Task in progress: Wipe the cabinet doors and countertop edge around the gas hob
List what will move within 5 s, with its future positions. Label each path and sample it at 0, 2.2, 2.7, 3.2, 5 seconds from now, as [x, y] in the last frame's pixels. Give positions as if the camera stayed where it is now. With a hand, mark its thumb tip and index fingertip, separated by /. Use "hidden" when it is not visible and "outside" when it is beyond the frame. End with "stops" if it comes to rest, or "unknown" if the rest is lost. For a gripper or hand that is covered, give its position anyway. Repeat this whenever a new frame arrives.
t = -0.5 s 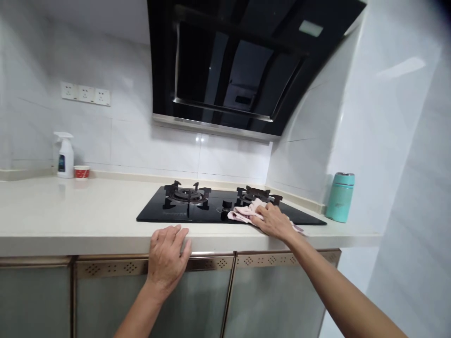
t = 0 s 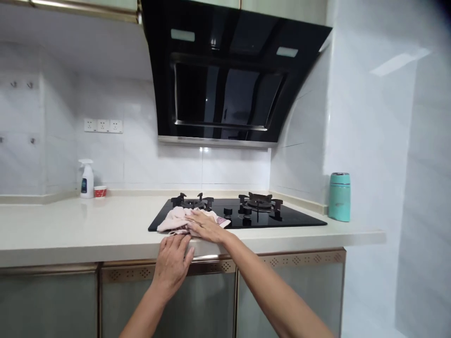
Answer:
pale pink cleaning cloth: [189, 221] [192, 215] [152, 228] [105, 243] [121, 243]
left hand: [191, 247]/[192, 237] [211, 211]/[208, 204] unknown
right hand: [188, 225]/[187, 218] [260, 219]/[261, 218] stops

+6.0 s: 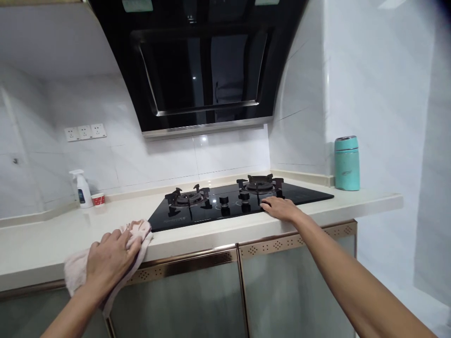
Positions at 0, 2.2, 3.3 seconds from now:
pale pink cleaning cloth: hidden [102, 235] [231, 222]

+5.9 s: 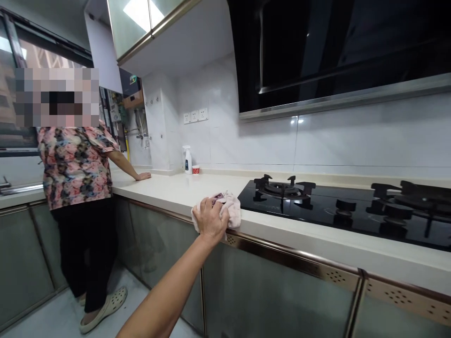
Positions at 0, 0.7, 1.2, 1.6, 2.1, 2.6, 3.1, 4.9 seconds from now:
pale pink cleaning cloth: [218, 211] [316, 240] [195, 218] [221, 215] [273, 209] [273, 210] [383, 232] outside
left hand: [225, 209]/[223, 206] [304, 263]/[309, 254] [196, 219]/[199, 214] unknown

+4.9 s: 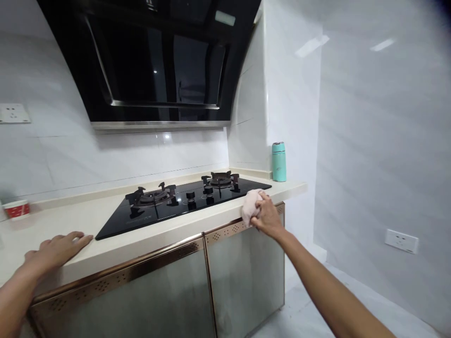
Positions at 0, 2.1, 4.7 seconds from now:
pale pink cleaning cloth: [253, 207] [110, 297] outside
left hand: [91, 234]/[82, 235] [140, 302]/[136, 297] outside/[168, 326]
right hand: [255, 217]/[255, 204] [92, 328]/[82, 317] outside

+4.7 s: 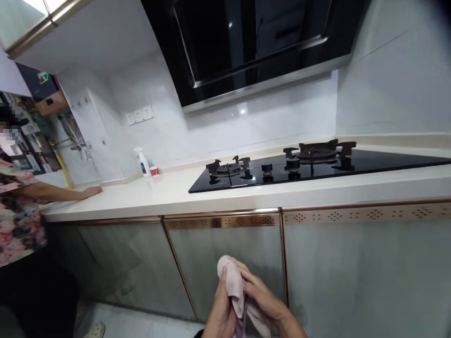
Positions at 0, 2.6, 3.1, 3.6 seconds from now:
right hand: [240, 279]/[231, 270] [215, 293]/[214, 291] [216, 288]/[215, 288] [276, 278]/[269, 276]

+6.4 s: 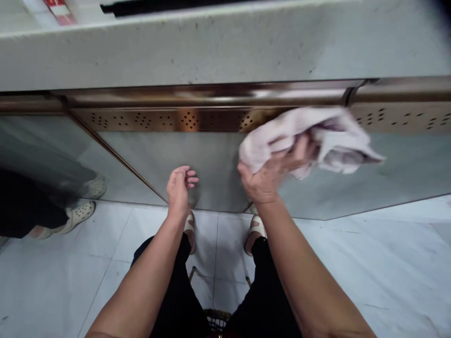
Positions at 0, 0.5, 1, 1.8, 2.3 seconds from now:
pale pink cleaning cloth: [307, 139] [224, 142] [150, 144] outside outside
left hand: [184, 168]/[190, 169] [182, 172]/[183, 165] [160, 177]/[133, 163] [219, 179]/[216, 165] [226, 176]/[223, 163]

